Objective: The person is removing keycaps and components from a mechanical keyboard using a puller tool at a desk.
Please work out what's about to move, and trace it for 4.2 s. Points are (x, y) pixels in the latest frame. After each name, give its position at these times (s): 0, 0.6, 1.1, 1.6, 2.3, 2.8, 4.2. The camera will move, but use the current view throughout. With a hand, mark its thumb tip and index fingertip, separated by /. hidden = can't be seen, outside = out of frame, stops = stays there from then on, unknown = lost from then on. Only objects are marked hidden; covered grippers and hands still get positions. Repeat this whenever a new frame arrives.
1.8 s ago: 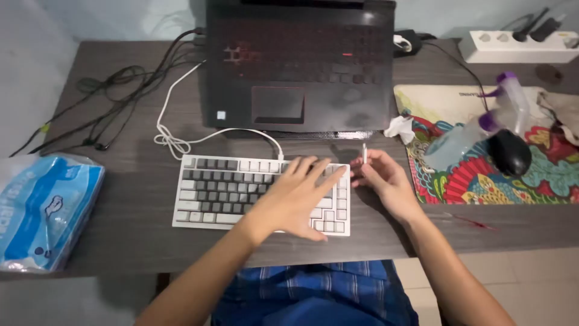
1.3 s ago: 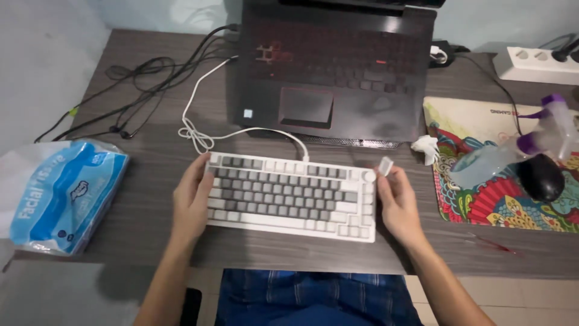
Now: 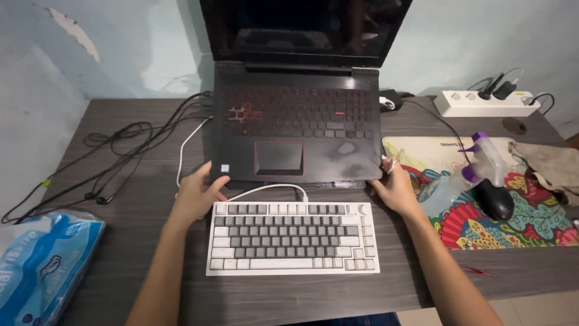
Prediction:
black laptop: (297, 116) (294, 130) stops
white keycap puller: (393, 164) (404, 173) (366, 207) (369, 195) (373, 197) (371, 201) (364, 204)
left hand: (226, 179)/(223, 162) (212, 196)/(209, 182) (353, 211)/(353, 197) (354, 208)/(354, 199) (355, 220)/(353, 201) (353, 214)/(351, 202) (350, 216)/(345, 205)
right hand: (368, 178)/(380, 169) (393, 175)/(392, 169) (359, 217)/(364, 201) (381, 194)/(373, 190) (381, 195)/(379, 190) (374, 202)/(372, 197) (361, 210)/(365, 202)

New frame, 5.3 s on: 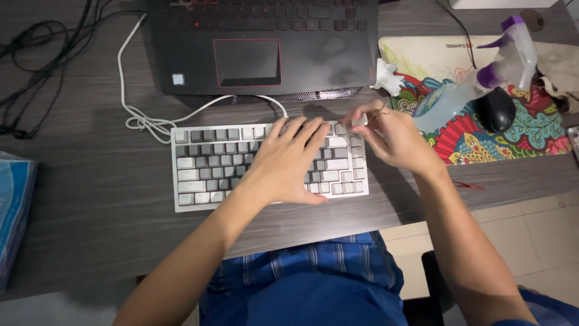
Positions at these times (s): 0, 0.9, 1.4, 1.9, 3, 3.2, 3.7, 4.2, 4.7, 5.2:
white keycap puller: (360, 120) (407, 116) (456, 112) (451, 114) (352, 119) (352, 123) (350, 126) (345, 125) (350, 117) (400, 114)
white keycap: (340, 129) (372, 121) (398, 113) hidden hidden hidden hidden hidden hidden (390, 130)
grey keycap: hidden hidden (332, 129) (332, 129) (332, 129) (332, 129) (332, 129) (332, 129) (333, 128) (365, 122)
left hand: (323, 202)/(322, 124) (369, 121)/(373, 113) (393, 111)/(403, 105) (385, 127)/(388, 124) (333, 142)/(330, 123) (332, 140)/(327, 126) (329, 140)/(323, 130) (335, 184)/(324, 121) (329, 199)/(322, 118) (362, 123)/(370, 112)
right hand: (353, 128)/(357, 114) (399, 123)/(410, 112) (451, 114)/(462, 104) (445, 115)/(455, 106) (346, 126)/(350, 117) (344, 131)/(349, 118) (343, 135)/(350, 113) (339, 134)/(341, 120) (344, 126)/(344, 114) (392, 119)/(403, 108)

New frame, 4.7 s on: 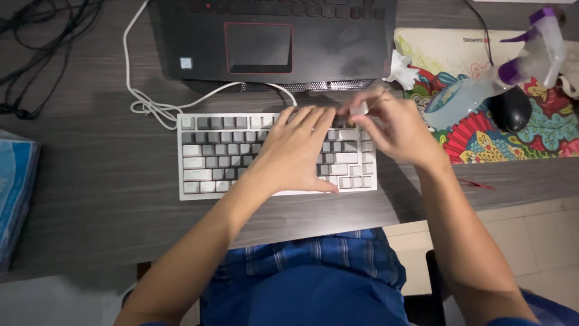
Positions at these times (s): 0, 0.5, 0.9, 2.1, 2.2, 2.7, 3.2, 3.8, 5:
white keycap puller: (359, 109) (412, 107) (446, 109) (431, 100) (411, 98) (351, 105) (345, 102) (349, 95) (349, 117)
grey keycap: (340, 120) (373, 115) hidden hidden hidden hidden hidden hidden hidden
left hand: (333, 193)/(329, 109) (371, 115)/(379, 104) (408, 112)/(410, 110) (395, 122)/(402, 99) (385, 121)/(389, 99) (331, 130)/(334, 109) (323, 120)/(321, 112) (316, 125)/(313, 113) (316, 140)/(315, 109)
right hand: (352, 118)/(353, 106) (404, 112)/(416, 101) (438, 115)/(449, 105) (422, 108)/(435, 91) (403, 106)/(412, 92) (340, 121)/(340, 101) (345, 111)/(341, 102) (340, 106)/(339, 90) (338, 128)/(340, 113)

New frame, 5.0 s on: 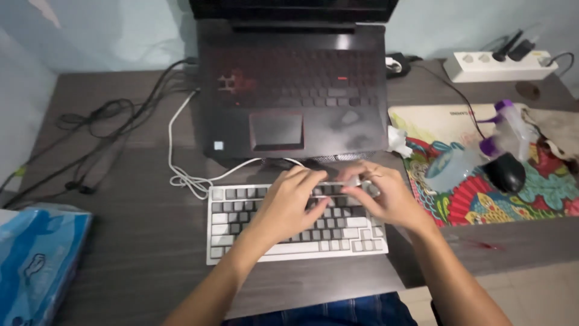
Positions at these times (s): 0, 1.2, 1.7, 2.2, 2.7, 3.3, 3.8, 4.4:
white keycap puller: (353, 182) (357, 178) (353, 180) (351, 181) (354, 178) (353, 176) (375, 161) (431, 167)
grey keycap: (337, 189) (337, 189) (337, 189) (337, 189) (337, 189) (337, 182) (355, 162) (405, 162)
left hand: (326, 201)/(324, 175) (341, 192)/(336, 176) (336, 191)/(333, 182) (338, 188)/(332, 184) (341, 203)/(333, 182) (347, 217)/(333, 177) (348, 211)/(333, 174) (400, 166)/(406, 161)
right hand: (344, 191)/(345, 179) (350, 187)/(348, 175) (348, 189)/(347, 179) (346, 188)/(348, 180) (348, 186)/(348, 177) (348, 184)/(349, 175) (365, 171)/(367, 160) (422, 172)/(426, 165)

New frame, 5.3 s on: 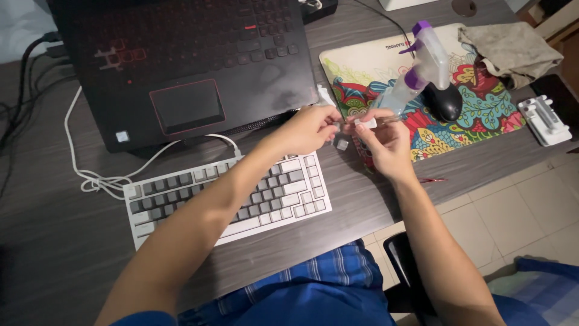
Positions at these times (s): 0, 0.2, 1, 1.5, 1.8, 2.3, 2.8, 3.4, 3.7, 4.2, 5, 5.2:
white keycap puller: (365, 123) (366, 124) (375, 125) (374, 125) (380, 121) (382, 120) (358, 141) (362, 140) (362, 142) (359, 141) (333, 145) (321, 144)
grey keycap: (338, 126) (339, 125) (342, 121) (342, 123) (346, 121) (347, 117) (344, 118) (351, 114) (350, 117) (345, 125) (319, 129) hidden
left hand: (336, 128)/(338, 122) (336, 129)/(340, 124) (340, 130)/(342, 118) (342, 131)/(345, 121) (347, 128)/(352, 118) (346, 124)/(347, 112) (340, 123)/(346, 113) (345, 117)/(343, 114) (344, 126)/(342, 119) (342, 134)/(344, 116) (313, 123)/(319, 119) (288, 128)/(295, 126)
right hand: (360, 127)/(364, 119) (361, 127)/(365, 119) (368, 127)/(373, 123) (366, 128)/(371, 126) (372, 121)/(379, 117) (374, 118)/(379, 113) (355, 126)/(351, 118) (359, 119)/(356, 122) (359, 120)/(356, 124) (356, 119)/(352, 123) (328, 131)/(328, 132) (324, 124)/(307, 121)

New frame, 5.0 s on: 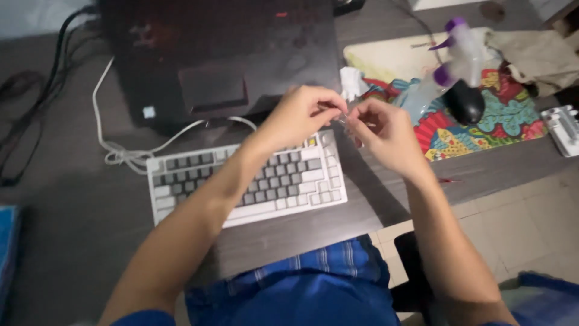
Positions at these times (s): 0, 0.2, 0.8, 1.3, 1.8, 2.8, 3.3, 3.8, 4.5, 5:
white keycap puller: (355, 134) (346, 131) (299, 112) (292, 127) (291, 130) (281, 145) (283, 139) (301, 120) (385, 113) (371, 116)
grey keycap: hidden (277, 151) (277, 151) (277, 151) (277, 151) (277, 151) (275, 149) (288, 129) (361, 120) (349, 123)
left hand: (337, 111)/(343, 108) (312, 114)/(319, 113) (280, 140)/(278, 125) (280, 151)/(280, 137) (279, 155)/(276, 144) (275, 159)/(266, 149) (281, 173)/(269, 144) (286, 163)/(273, 134) (360, 118)/(367, 116) (317, 108)/(331, 98)
right hand: (351, 120)/(350, 121) (350, 111)/(333, 108) (290, 129)/(286, 114) (291, 141)/(286, 123) (290, 140)/(290, 127) (279, 154)/(277, 144) (280, 148)/(281, 136) (296, 130)/(297, 119) (379, 120)/(383, 106) (365, 122)/(366, 112)

